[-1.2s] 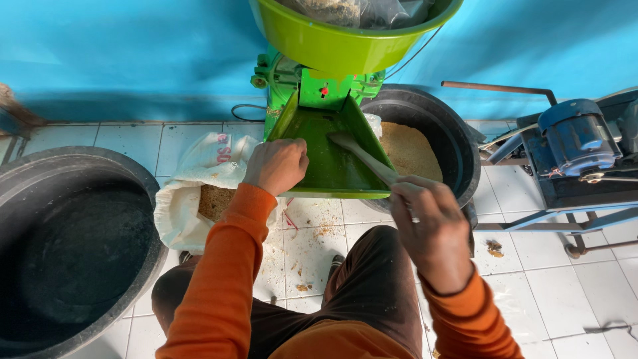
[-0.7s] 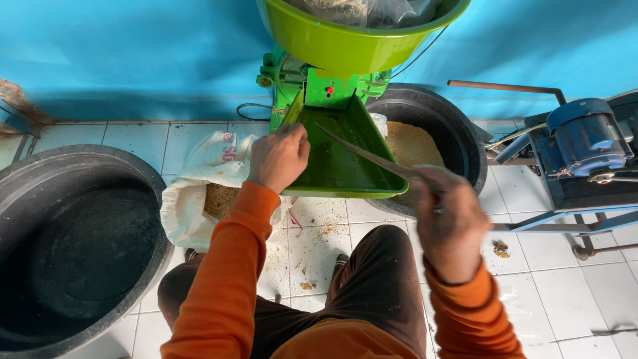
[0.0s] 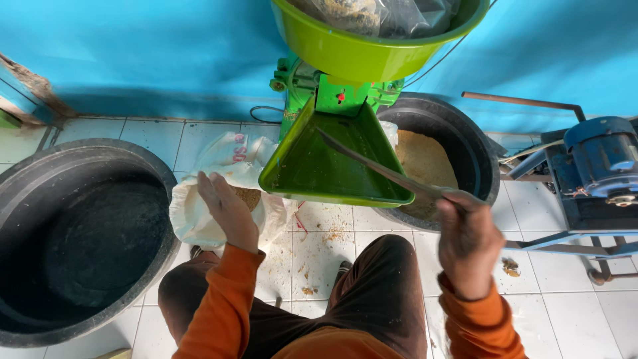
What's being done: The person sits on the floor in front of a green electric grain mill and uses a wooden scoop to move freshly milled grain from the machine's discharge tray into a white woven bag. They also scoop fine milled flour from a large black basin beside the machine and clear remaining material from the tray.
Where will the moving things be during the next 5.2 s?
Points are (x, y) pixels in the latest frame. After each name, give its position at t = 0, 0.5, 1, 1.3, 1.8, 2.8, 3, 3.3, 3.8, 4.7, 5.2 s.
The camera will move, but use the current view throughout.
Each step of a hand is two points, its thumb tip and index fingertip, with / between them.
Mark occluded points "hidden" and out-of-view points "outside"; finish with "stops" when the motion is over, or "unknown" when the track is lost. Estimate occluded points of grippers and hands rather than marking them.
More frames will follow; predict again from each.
wooden spatula scoop: (387, 173) (347, 180) (346, 157) (346, 151) (428, 198) (351, 152) (354, 146) (360, 169) (347, 145) (347, 157) (425, 178)
left hand: (217, 176)/(213, 164) (234, 174)/(252, 154) (290, 146)/(277, 123) (317, 147)/(312, 124) (327, 174)/(314, 182) (319, 167)/(320, 157) (317, 166)/(319, 156) (315, 164)/(316, 163) (300, 185)/(305, 175) (299, 182)/(303, 172) (298, 179)/(304, 165)
right hand: (442, 202)/(451, 197) (393, 194)/(400, 180) (363, 188)/(368, 178) (362, 183)/(367, 177) (478, 220)/(487, 211) (361, 181)/(360, 170) (360, 172)/(358, 158) (378, 206)/(377, 191) (354, 174)/(352, 162) (371, 190)/(371, 179) (496, 239)/(497, 230)

